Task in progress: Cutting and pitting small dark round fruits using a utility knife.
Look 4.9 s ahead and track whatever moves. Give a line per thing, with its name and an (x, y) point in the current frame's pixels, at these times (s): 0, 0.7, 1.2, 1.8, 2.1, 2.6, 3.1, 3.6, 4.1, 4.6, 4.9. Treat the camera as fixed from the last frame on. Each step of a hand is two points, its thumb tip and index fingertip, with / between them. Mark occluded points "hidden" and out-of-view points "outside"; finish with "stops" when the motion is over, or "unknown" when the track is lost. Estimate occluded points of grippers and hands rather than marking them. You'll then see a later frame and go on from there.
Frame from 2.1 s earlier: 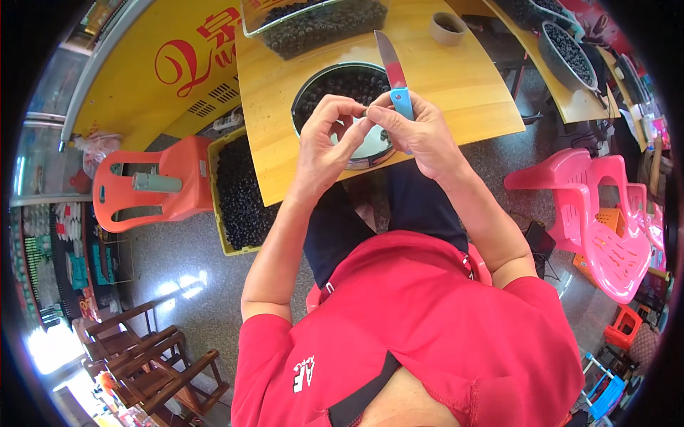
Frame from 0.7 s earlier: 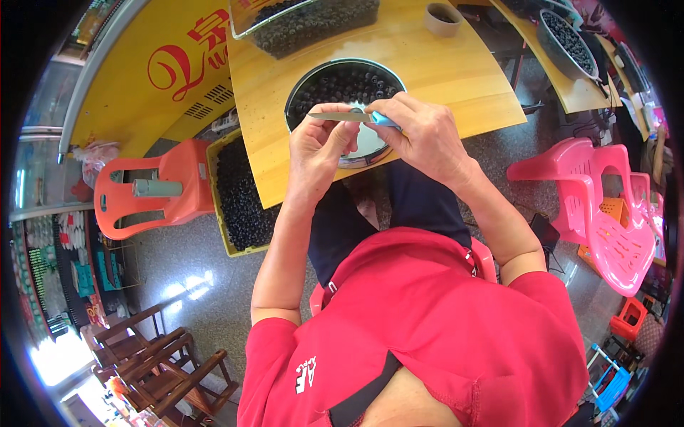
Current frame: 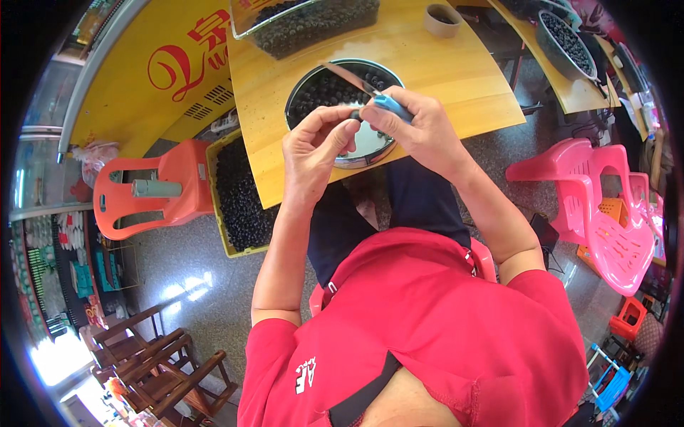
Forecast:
blue-handled utility knife: (372, 92) (385, 86) (374, 107) (363, 111) (393, 84) (422, 82) (395, 86) (398, 81) (365, 115) stops
small dark round fruit: (356, 114) (358, 113) (355, 109) (353, 117) (324, 113) hidden hidden hidden hidden hidden hidden
small dark round fruit: hidden hidden hidden hidden hidden hidden (372, 109) (365, 107) (353, 107) stops
left hand: (356, 124)/(354, 111) (355, 121)/(355, 112) (351, 115)/(351, 104) (346, 123)/(348, 113) (311, 106)/(323, 103) (379, 127)/(374, 119) (378, 117)/(372, 108) (366, 115)/(363, 104) (350, 116)/(347, 102) (351, 118)/(348, 107) (348, 117)/(343, 109)
right hand: (369, 114)/(373, 111) (372, 107)/(368, 116) (375, 116)/(379, 111) (378, 121)/(380, 108) (395, 95)/(403, 89) (421, 94)/(427, 94) (385, 106)/(387, 107) (377, 100)/(376, 103) (373, 124)/(375, 111) (382, 122)/(382, 107) (379, 121)/(377, 105)

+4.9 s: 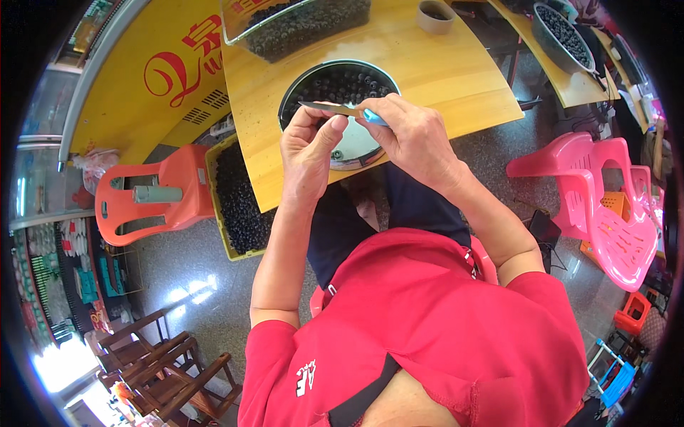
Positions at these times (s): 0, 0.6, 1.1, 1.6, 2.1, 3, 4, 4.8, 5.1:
blue-handled utility knife: (356, 112) (368, 88) (349, 113) (348, 116) (369, 88) (433, 77) (425, 81) (421, 84) (417, 86)
left hand: (339, 120)/(335, 111) (339, 123)/(334, 112) (330, 122)/(328, 109) (330, 122)/(330, 110) (336, 123)/(333, 111) (379, 113)/(373, 117) (359, 151)/(352, 142) (350, 120)/(344, 112) (361, 125)/(360, 114)
right hand: (371, 122)/(369, 106) (354, 110)/(350, 116) (356, 124)/(364, 111) (364, 118)/(363, 107) (351, 115)/(354, 116) (417, 87)/(410, 97) (409, 91)/(403, 103) (406, 95)/(401, 105) (403, 98)/(396, 105)

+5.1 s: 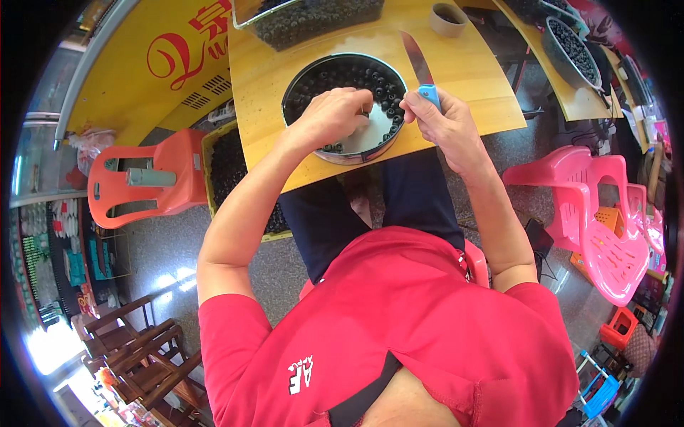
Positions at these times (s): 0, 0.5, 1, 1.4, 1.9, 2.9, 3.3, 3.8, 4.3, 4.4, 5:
blue-handled utility knife: (426, 85) (397, 78) (395, 79) (366, 108) (365, 105) (376, 83) (452, 70) (449, 76) (451, 80) stops
small dark round fruit: (363, 111) (366, 103) (363, 107) (355, 102) (353, 104) (349, 111) (202, 150) hidden hidden hidden hidden
left hand: (364, 120)/(364, 109) (368, 112)/(363, 96) (361, 112)/(359, 103) (351, 110)/(349, 105) (348, 110)/(345, 105) (346, 120)/(344, 107) (200, 158)/(202, 150) (208, 196)/(213, 197) (295, 118)/(305, 104) (328, 124)/(331, 114) (348, 125)/(343, 119)
right hand: (411, 96)/(403, 103) (374, 98)/(370, 98) (376, 98)/(371, 102) (377, 118)/(378, 103) (377, 117)/(376, 101) (361, 99)/(355, 110) (435, 78)/(427, 84) (437, 83)/(436, 89) (438, 84)/(436, 90) (436, 84)/(435, 91) (433, 87)/(431, 92)

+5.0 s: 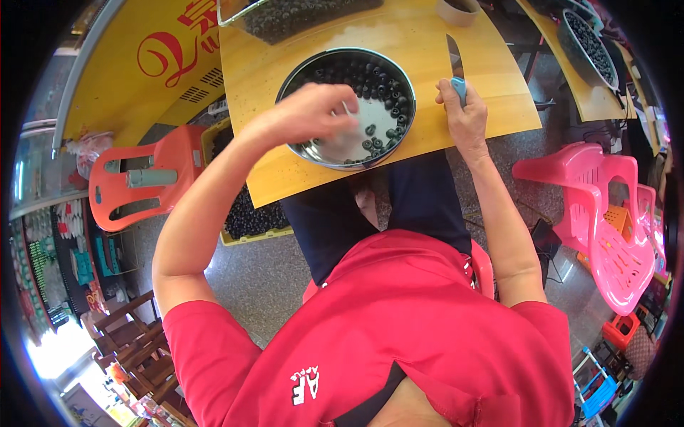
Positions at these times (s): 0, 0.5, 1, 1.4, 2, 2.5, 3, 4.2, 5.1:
blue-handled utility knife: (457, 77) (458, 77) (457, 78) (458, 79) (453, 81) (401, 64) (396, 61) (359, 104) (355, 111)
small dark round fruit: hidden hidden hidden (381, 106) (367, 103) (370, 94) (371, 103) (343, 106) (336, 112)
left hand: (349, 127)/(343, 119) (347, 119)/(343, 113) (378, 127)/(382, 117) (375, 114)/(377, 103) (369, 108)/(367, 88) (376, 107)/(372, 71) (374, 113)/(372, 98) (343, 113)/(343, 104) (336, 124)/(333, 111)
right hand: (443, 83)/(441, 88) (443, 84)/(442, 88) (443, 84)/(443, 91) (444, 85)/(444, 91) (436, 89)/(434, 96) (378, 92)/(380, 89) (373, 94)/(378, 89) (375, 113)/(371, 98) (356, 119)/(365, 105)

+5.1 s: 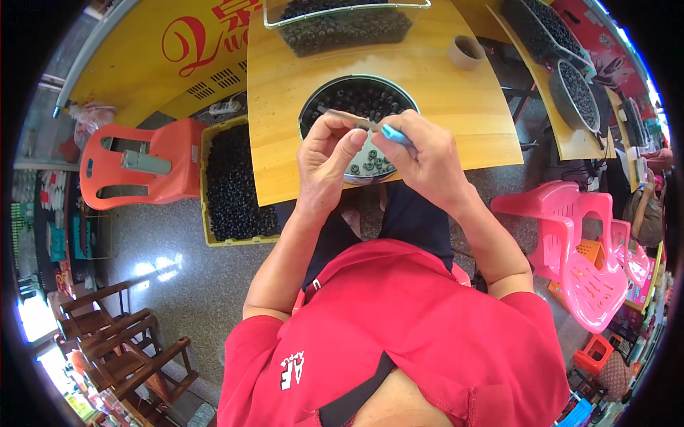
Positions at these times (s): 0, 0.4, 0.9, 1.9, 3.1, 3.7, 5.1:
blue-handled utility knife: (378, 128) (377, 131) (383, 107) (373, 133) (370, 130) (376, 119) (417, 110)
left hand: (362, 136)/(360, 125) (363, 136)/(359, 124) (359, 143)/(357, 130) (355, 142)/(352, 130) (356, 141)/(354, 132) (355, 140)/(352, 128) (388, 137)/(382, 126)
right hand: (379, 135)/(387, 124) (386, 140)/(391, 125) (370, 131)/(375, 132) (384, 144)/(383, 128) (376, 143)/(378, 130) (386, 131)/(386, 120) (400, 127)/(395, 133)

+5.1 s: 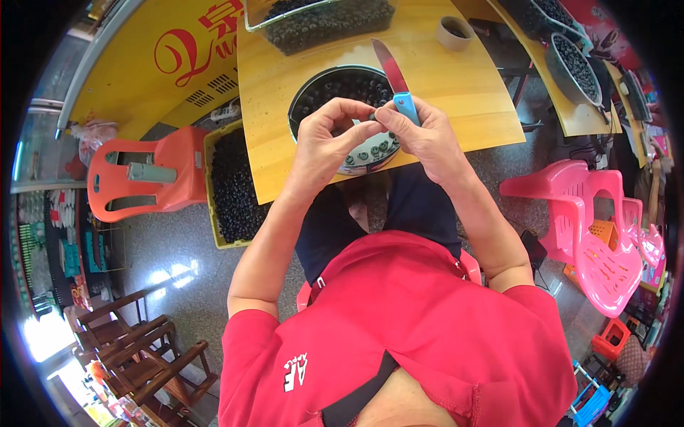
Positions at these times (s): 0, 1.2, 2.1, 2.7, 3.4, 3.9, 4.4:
blue-handled utility knife: (402, 93) (377, 120) (385, 102) (458, 100) (418, 100) (404, 94) (407, 89)
small dark round fruit: (374, 116) (359, 119) (369, 124) hidden hidden hidden hidden
left hand: (376, 123)/(371, 114) (355, 124)/(353, 119) (365, 133)/(364, 122) (393, 120)/(386, 123) (371, 94)/(382, 98) (365, 109)/(370, 102) (373, 121)/(374, 109)
right hand: (386, 112)/(383, 119) (382, 132)/(389, 119) (374, 113)/(372, 128) (459, 104)/(433, 103) (406, 109)/(395, 111) (384, 112)/(381, 105) (390, 109)/(386, 110)

